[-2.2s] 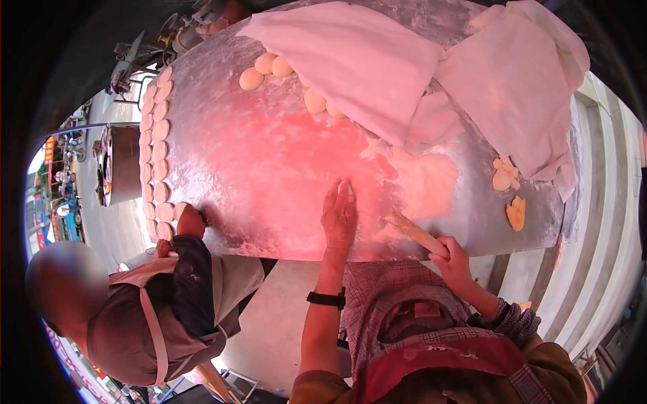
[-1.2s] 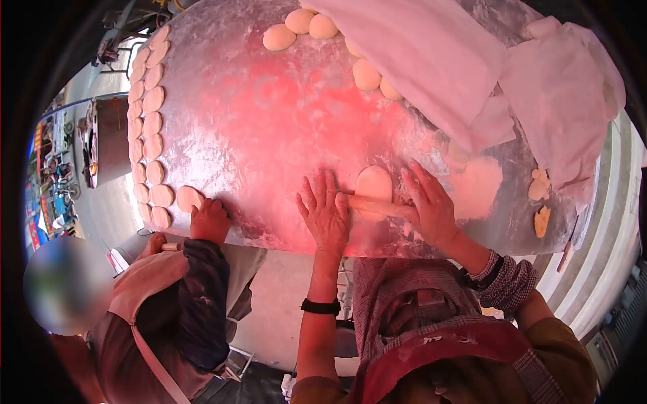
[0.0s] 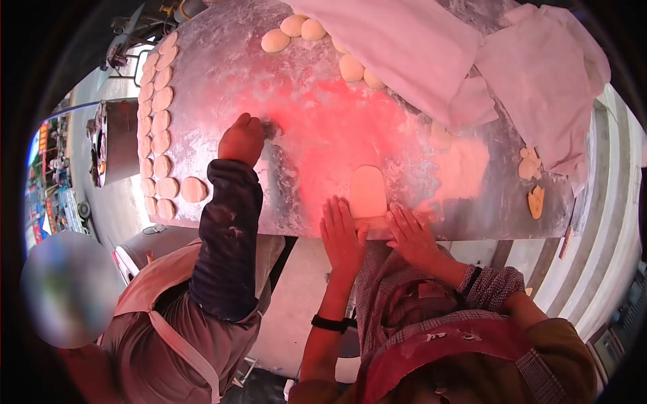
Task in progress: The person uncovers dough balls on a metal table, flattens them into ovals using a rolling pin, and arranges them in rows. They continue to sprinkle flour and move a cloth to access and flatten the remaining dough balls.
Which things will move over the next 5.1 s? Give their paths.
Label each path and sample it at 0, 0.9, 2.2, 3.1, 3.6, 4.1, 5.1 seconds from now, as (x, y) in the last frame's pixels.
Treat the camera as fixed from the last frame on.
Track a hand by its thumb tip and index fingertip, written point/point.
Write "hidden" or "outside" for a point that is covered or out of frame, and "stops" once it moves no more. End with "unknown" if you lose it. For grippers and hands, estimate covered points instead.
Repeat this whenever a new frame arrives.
floury wooden rolling pin: (380, 221) (360, 167) (451, 218) (450, 218) (373, 169) (389, 199) (381, 198)
pale dough piece: (368, 194) (363, 191) (248, 109) stops
pale dough piece: hidden hidden (380, 149) (371, 175) (365, 175) (373, 185) (367, 185)
left hand: (365, 216)/(339, 194) (331, 162)/(305, 147) (405, 157)/(404, 132) (387, 168)/(382, 151) (345, 157)/(324, 137) (369, 186)/(349, 163) (368, 225)/(344, 200)
right hand: (391, 234)/(390, 209) (370, 169)/(361, 143) (474, 237)/(473, 221) (470, 241)/(471, 223) (391, 174)/(384, 149) (402, 210)/(397, 190) (393, 219)/(391, 188)

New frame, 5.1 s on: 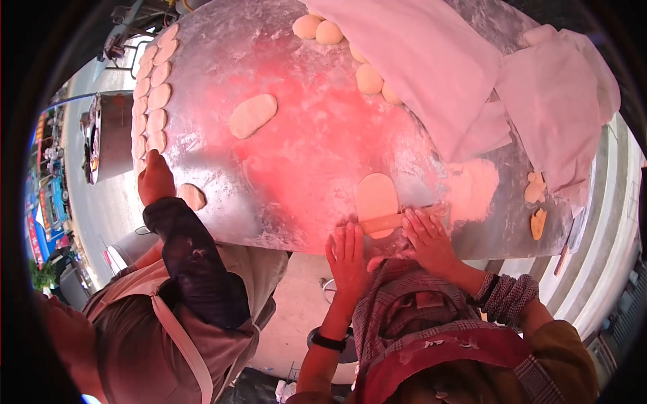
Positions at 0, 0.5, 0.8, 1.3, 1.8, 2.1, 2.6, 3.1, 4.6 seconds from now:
floury wooden rolling pin: (392, 220) (412, 220) (418, 225) (442, 233) (483, 244) (475, 242) (442, 218) (378, 164) (385, 225)
pale dough piece: (377, 204) (316, 162) (275, 132) stops
pale dough piece: (369, 79) (369, 79) (369, 79) (399, 187) (449, 192) (393, 203) (382, 189) (372, 175) (366, 212)
left hand: (378, 247)/(354, 221) (319, 161)/(302, 149) (379, 86)/(365, 71) (415, 188)/(400, 160) (453, 197)/(461, 181) (404, 194)/(401, 176) (396, 180)/(376, 158) (346, 145)/(321, 126) (357, 221)/(333, 198)
right hand: (403, 242)/(404, 211) (428, 231)/(429, 213) (434, 237)/(437, 221) (454, 252)/(460, 239) (483, 268)/(491, 256) (477, 267)/(483, 253) (455, 241)/(458, 225) (382, 156)/(386, 123) (389, 234)/(388, 207)

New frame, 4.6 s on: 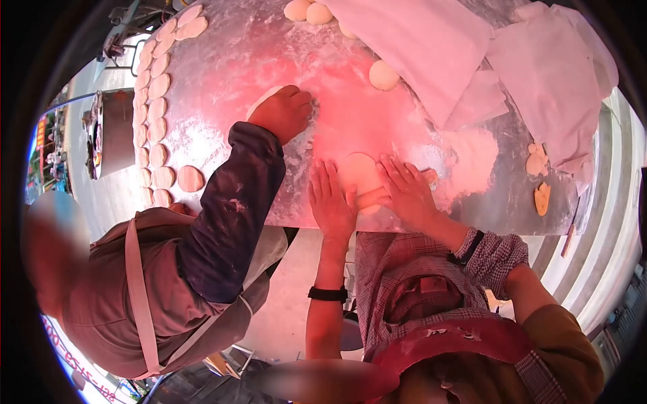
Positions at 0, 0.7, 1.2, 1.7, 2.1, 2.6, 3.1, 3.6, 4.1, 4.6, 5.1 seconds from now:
floury wooden rolling pin: (380, 194) (411, 183) (441, 213) (471, 211) (381, 174) (379, 192) (382, 169) (376, 175) (392, 219) (413, 178) (427, 166)
pale dough piece: (361, 182) (290, 143) (181, 88) stops
pale dough piece: (383, 75) (383, 75) (414, 148) (385, 171) (354, 167) (354, 172) (357, 168) (369, 172) (374, 190) (180, 112) (180, 112)
pale dough piece: (348, 31) (348, 31) (348, 31) (348, 31) (348, 31) (348, 31) (348, 31) (348, 31) (348, 31) (348, 31) (355, 47)
left hand: (352, 191)/(327, 168) (295, 116)/(269, 116) (429, 147)/(422, 120) (389, 174)/(389, 153) (315, 171)/(297, 154) (347, 193)/(324, 171) (339, 176)/(323, 174) (350, 181)/(328, 161) (374, 217)/(347, 195) (318, 84)/(291, 67) (370, 42)/(344, 34)
right hand: (385, 204)/(382, 174) (444, 196)/(443, 182) (467, 225)/(471, 213) (482, 234)/(489, 221) (413, 193)/(413, 174) (388, 207)/(384, 179) (413, 187)/(408, 165) (387, 183)/(389, 142) (401, 238)/(401, 212) (438, 199)/(443, 183) (442, 194)/(450, 184)

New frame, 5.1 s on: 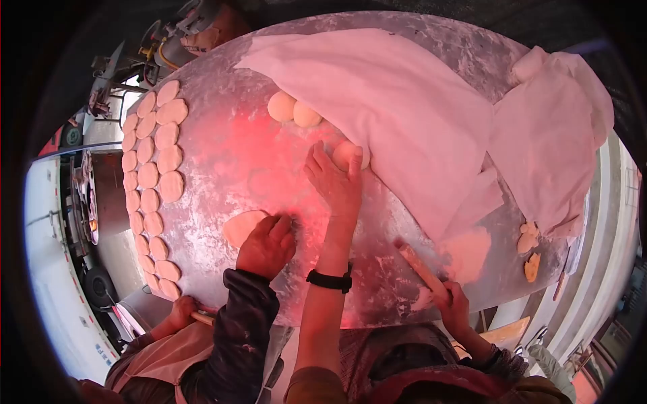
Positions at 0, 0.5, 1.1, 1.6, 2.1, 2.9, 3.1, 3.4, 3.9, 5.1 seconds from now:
floury wooden rolling pin: (424, 272) (453, 287) (475, 307) (429, 296) (351, 260) (367, 296) (332, 265) (357, 290) (370, 313) hidden
pale dough piece: (350, 157) (413, 274) (418, 280) (349, 266) (346, 260) (340, 275) (339, 271) (343, 289) (347, 291) (204, 217)
left hand: (367, 156)/(337, 145) (423, 273)/(423, 258) (425, 286)/(430, 273) (360, 278)/(344, 263) (326, 252)/(300, 233) (329, 305)/(313, 297) (303, 256)/(274, 243) (341, 311)/(308, 291) (349, 315)/(315, 306) (143, 260)/(154, 260)
right hand: (437, 297)/(444, 286) (461, 313)/(469, 301) (475, 332)/(482, 322) (442, 315)/(447, 300) (363, 260)/(361, 230) (397, 300)/(391, 287) (342, 260)/(333, 238) (371, 312)/(361, 289) (382, 322)/(373, 307) (552, 378)/(554, 372)

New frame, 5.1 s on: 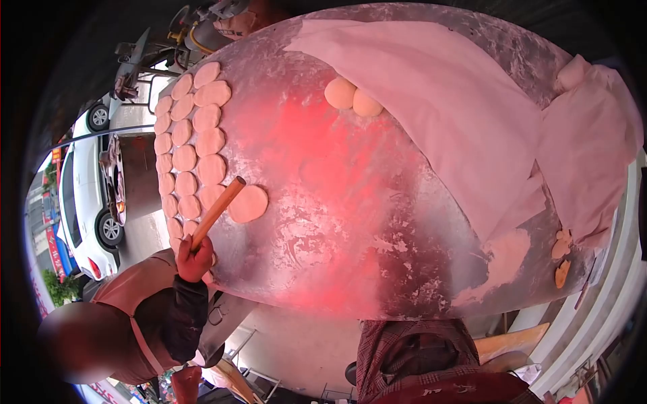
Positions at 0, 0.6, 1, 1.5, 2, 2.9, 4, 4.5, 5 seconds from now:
floury wooden rolling pin: hidden (499, 263) (504, 266) (484, 266) (533, 300) (481, 301) (416, 296) (399, 296) (400, 308)
pale dough piece: (340, 93) (340, 93) (341, 116) (440, 230) (469, 265) (391, 278) (391, 289) (391, 287) (390, 294)
left hand: (181, 248)/(193, 248) (347, 108)/(331, 95) (349, 114)/(329, 105) (453, 236)/(452, 218) (482, 262)/(487, 250) (405, 278)/(386, 260) (389, 289)/(367, 276) (366, 302)/(350, 293) (366, 304)/(346, 289)
right hand: (562, 387)/(565, 381) (500, 284)/(505, 276) (500, 284)/(506, 280) (482, 290)/(488, 284) (520, 322)/(523, 319) (482, 321)/(487, 313) (424, 302)/(416, 290) (422, 303)/(416, 290) (410, 313)/(408, 292)

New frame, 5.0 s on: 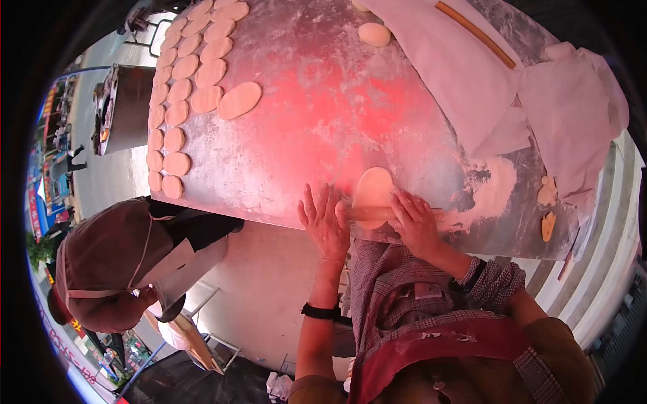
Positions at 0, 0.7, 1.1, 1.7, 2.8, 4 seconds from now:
floury wooden rolling pin: (384, 214) (388, 193) (391, 221) (371, 184) (350, 171) (355, 158)
pale dough piece: (373, 197) (374, 200) (372, 196) (209, 141) (197, 130) (202, 126)
left hand: (346, 205)/(327, 183) (362, 173)/(339, 152) (368, 198)/(341, 181) (192, 147)/(191, 147) (221, 119)/(202, 115) (263, 89)/(243, 79)
right hand: (394, 226)/(394, 194) (390, 197)/(387, 165) (401, 229)/(392, 215) (391, 200)/(383, 179) (363, 191)/(363, 170) (375, 188)/(380, 167)

